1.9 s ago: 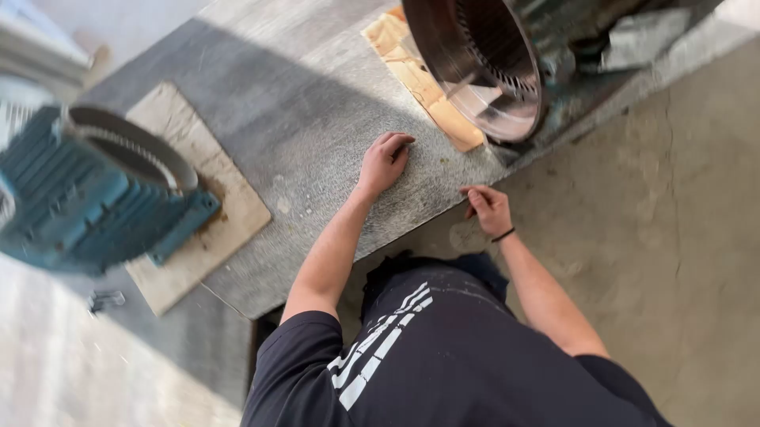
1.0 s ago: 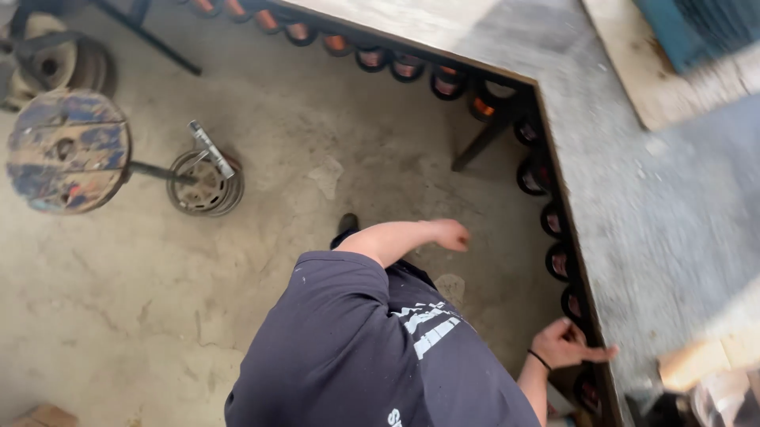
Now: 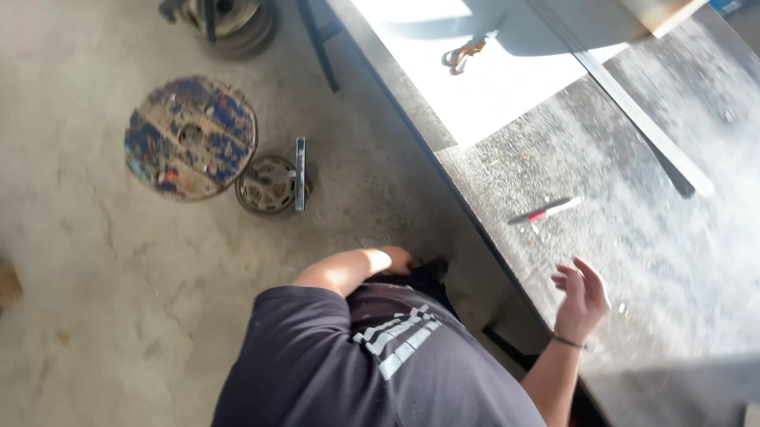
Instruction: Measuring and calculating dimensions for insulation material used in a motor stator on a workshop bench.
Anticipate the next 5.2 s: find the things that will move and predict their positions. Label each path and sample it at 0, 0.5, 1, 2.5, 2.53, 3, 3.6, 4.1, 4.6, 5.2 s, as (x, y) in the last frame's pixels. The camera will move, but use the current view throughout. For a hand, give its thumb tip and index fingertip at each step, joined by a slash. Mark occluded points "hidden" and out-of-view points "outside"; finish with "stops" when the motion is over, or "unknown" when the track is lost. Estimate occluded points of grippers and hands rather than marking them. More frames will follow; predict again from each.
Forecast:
left hand: (412, 273)/(409, 270) (366, 217)/(365, 218) (294, 91)/(288, 109) outside outside outside outside outside outside outside
right hand: (574, 271)/(580, 262) (487, 130)/(483, 118) (405, 23)/(405, 16) outside outside outside outside outside outside outside

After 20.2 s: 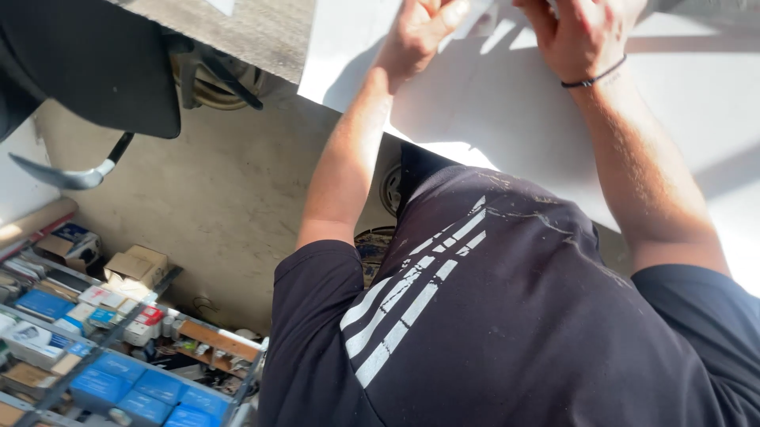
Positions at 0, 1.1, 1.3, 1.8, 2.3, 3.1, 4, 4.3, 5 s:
left hand: (458, 19)/(456, 24) (394, 41)/outside outside outside (406, 23)/outside (372, 21)/outside outside outside outside

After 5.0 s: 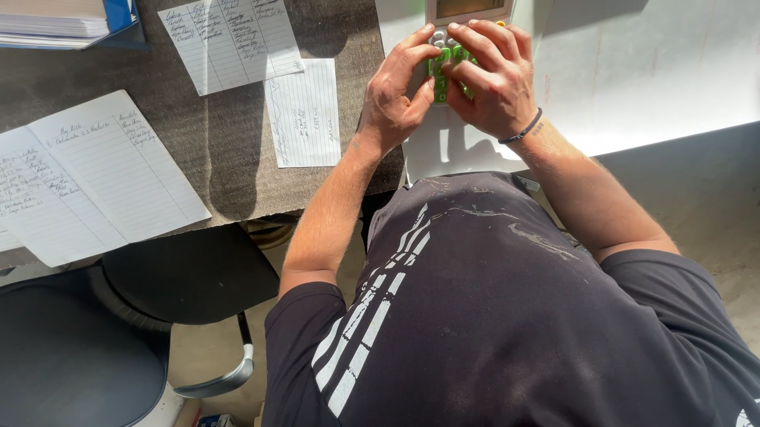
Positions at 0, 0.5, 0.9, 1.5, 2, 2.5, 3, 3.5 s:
small translucent insulation piece: (520, 20) (520, 20) (520, 20) (520, 20) (520, 20) (520, 20) (520, 20) (528, 74)
green and white calculator: (465, 42) (466, 44) (467, 46) (467, 40) (367, 89) (336, 102) (350, 102) (350, 102)
left hand: (429, 84)/(439, 54) (427, 81)/(438, 55) (428, 82)/(437, 57) (430, 82)/(437, 47) (360, 130)/(337, 95) (334, 137)/(302, 112) (577, 76)/(589, 5) (570, 98)/(556, 49)
right hand: (449, 70)/(444, 67) (504, 81)/(499, 83) (502, 94)/(498, 96) (492, 83)/(523, 28) (413, 152)/(410, 86) (392, 151)/(383, 80) outside outside

